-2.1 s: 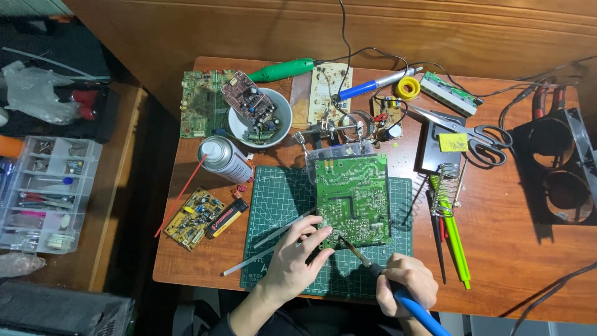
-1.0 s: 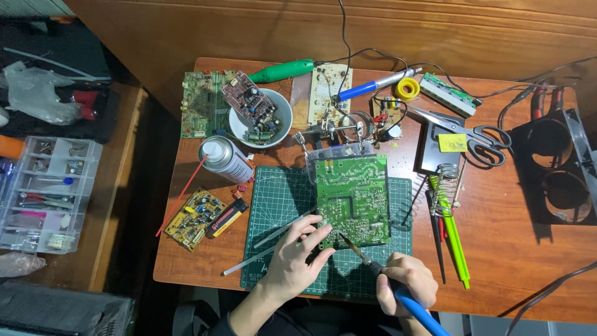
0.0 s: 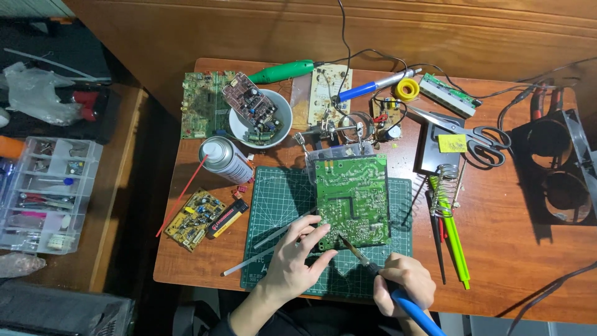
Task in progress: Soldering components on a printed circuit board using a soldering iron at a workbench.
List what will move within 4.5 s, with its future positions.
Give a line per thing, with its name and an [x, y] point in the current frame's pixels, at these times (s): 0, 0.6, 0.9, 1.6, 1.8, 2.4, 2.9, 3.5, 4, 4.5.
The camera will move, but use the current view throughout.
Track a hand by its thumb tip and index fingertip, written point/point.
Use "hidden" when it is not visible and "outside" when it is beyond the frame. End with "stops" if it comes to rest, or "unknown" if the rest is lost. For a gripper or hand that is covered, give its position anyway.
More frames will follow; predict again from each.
right hand: [376, 274]/[380, 279] [394, 278]/[392, 279] [392, 274]/[391, 278] [388, 276]/[389, 281] [382, 275]/[384, 280] [379, 278]/[382, 281] [379, 274]/[381, 279] stops

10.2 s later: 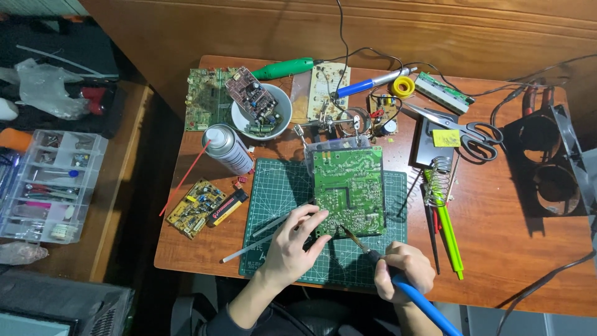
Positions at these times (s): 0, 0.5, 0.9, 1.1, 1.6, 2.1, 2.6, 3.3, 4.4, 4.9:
blue-handled soldering iron with dark collar: [394, 276] [394, 275] [396, 276] [397, 273] [380, 269] stops
right hand: [380, 260]/[383, 267] [381, 258]/[383, 264] [383, 258]/[384, 264] [383, 258]/[383, 261] [364, 251]/[366, 255] [357, 254]/[360, 256] [359, 255]/[360, 256] stops

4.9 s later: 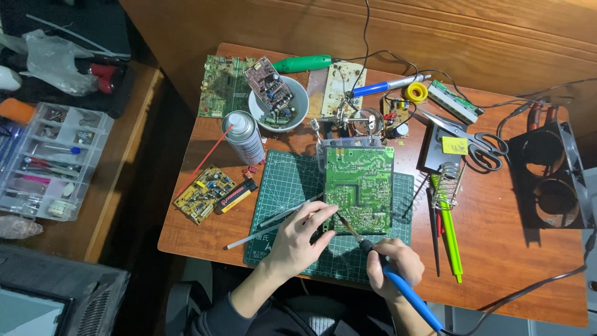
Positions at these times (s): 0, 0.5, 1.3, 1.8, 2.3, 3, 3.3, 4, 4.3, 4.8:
blue-handled soldering iron with dark collar: [387, 270] [387, 269] [396, 266] [395, 269] [401, 269] [405, 271] [402, 274] [397, 272] [399, 262] [391, 258]
left hand: [334, 232]/[333, 208] [333, 231]/[334, 209] [334, 229]/[335, 212] [335, 226]/[331, 201] [331, 231]/[327, 199] [332, 233]/[326, 206] [335, 234]/[325, 200] [335, 233]/[326, 198] [337, 236]/[330, 193] [341, 238]/[332, 180]
right hand: [372, 252]/[373, 251] [372, 249]/[373, 250] [386, 247]/[386, 247] [384, 248]/[385, 254] [391, 250]/[390, 252] [396, 253]/[395, 253] [392, 256]/[389, 259] [383, 253]/[383, 259] [386, 246]/[388, 254] [382, 248]/[385, 254]

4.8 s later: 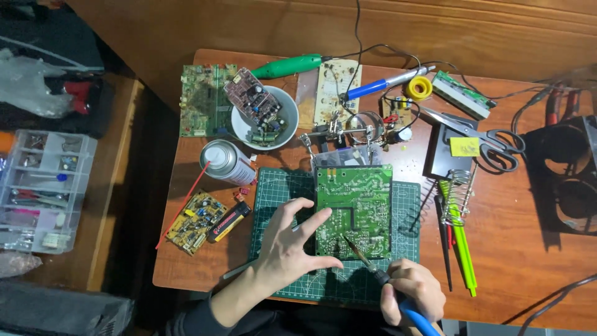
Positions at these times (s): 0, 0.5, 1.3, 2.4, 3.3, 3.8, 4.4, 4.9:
blue-handled soldering iron with dark collar: [396, 294] [390, 298] [387, 299] [390, 299] [385, 298] [386, 296] [388, 294] [391, 296]
left hand: [342, 264]/[326, 209] [338, 264]/[330, 212] [336, 255]/[332, 219] [337, 260]/[334, 222] stops
right hand: [386, 284]/[390, 287] [381, 284]/[385, 293] [376, 287]/[379, 295] [380, 300]/[381, 291] [373, 288]/[377, 291] [375, 287]/[379, 290] stops

